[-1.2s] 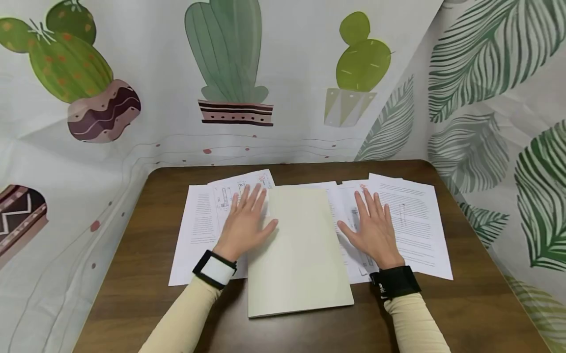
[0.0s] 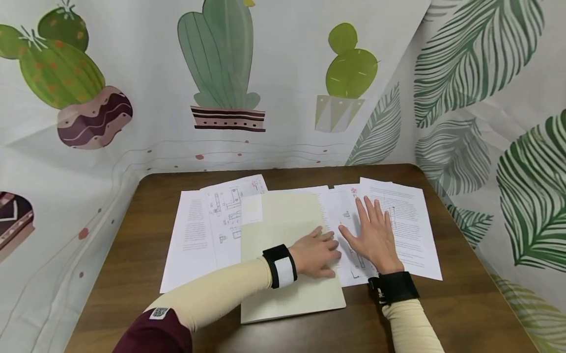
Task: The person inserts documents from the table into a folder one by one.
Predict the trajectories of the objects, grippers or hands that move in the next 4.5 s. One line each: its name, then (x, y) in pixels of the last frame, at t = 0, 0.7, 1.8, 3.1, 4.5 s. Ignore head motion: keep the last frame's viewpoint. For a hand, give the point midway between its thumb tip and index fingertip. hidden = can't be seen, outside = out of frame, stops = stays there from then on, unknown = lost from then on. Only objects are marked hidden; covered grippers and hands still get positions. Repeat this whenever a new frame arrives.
cream folder with metal clip: (290, 255) (291, 254) (288, 249) (241, 252) (243, 255)
left hand: (332, 265) (335, 261) (316, 240) (165, 243) (240, 251)

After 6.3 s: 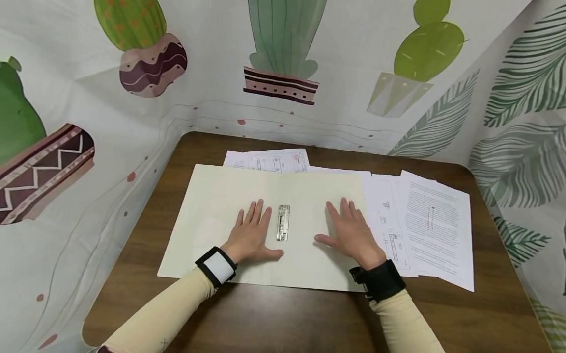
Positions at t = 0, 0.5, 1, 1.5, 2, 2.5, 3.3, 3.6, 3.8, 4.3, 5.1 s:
right hand: (318, 221) (284, 216) (283, 219) unknown

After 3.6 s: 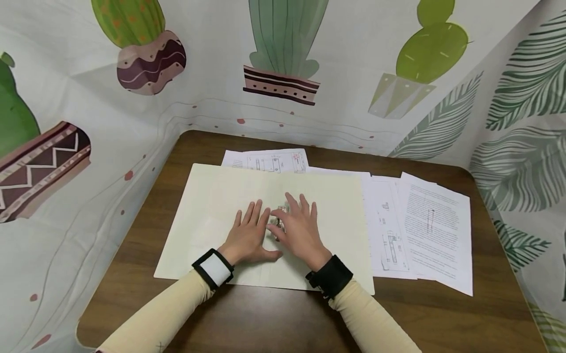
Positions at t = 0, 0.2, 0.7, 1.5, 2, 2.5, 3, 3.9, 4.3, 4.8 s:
right hand: (267, 220) (266, 221) (273, 196) (276, 193) (276, 194) (277, 194) (275, 191) (316, 166) (351, 167) (396, 183)

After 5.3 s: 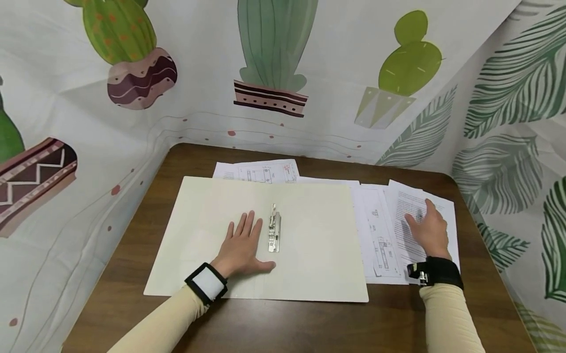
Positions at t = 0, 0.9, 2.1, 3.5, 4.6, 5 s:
text sheet with red line mark: (424, 234) (423, 234) (424, 234) (439, 223) (466, 187) (450, 186)
right hand: (414, 208) (441, 231) (438, 230) (480, 214) (517, 190) (499, 190)

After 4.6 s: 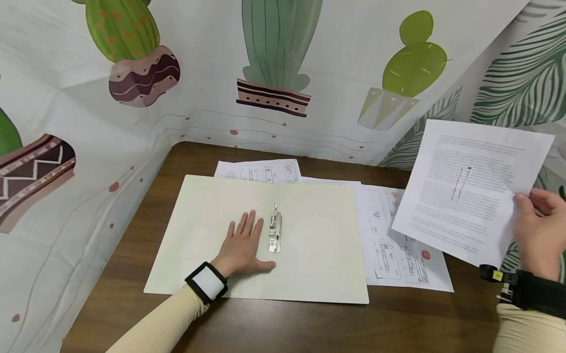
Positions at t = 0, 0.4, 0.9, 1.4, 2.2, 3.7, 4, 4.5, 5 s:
text sheet with red line mark: (469, 190) (454, 188) (418, 198) (377, 211) (330, 228) (316, 234) stops
right hand: (521, 193) (503, 193) (459, 200) (414, 206) (364, 216) (345, 221) stops

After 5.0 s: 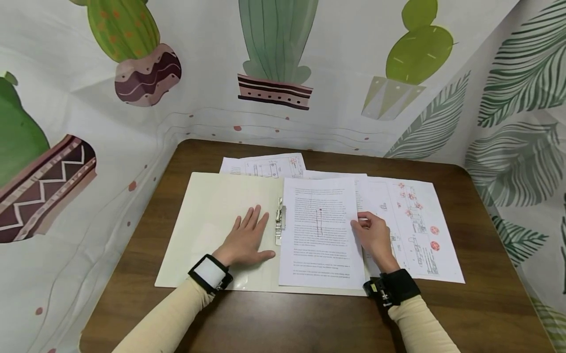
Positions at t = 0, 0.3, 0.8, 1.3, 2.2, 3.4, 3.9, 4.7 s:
right hand: (350, 218) (350, 219) (351, 220) (354, 220) (362, 216) (434, 209) (442, 214) (435, 220)

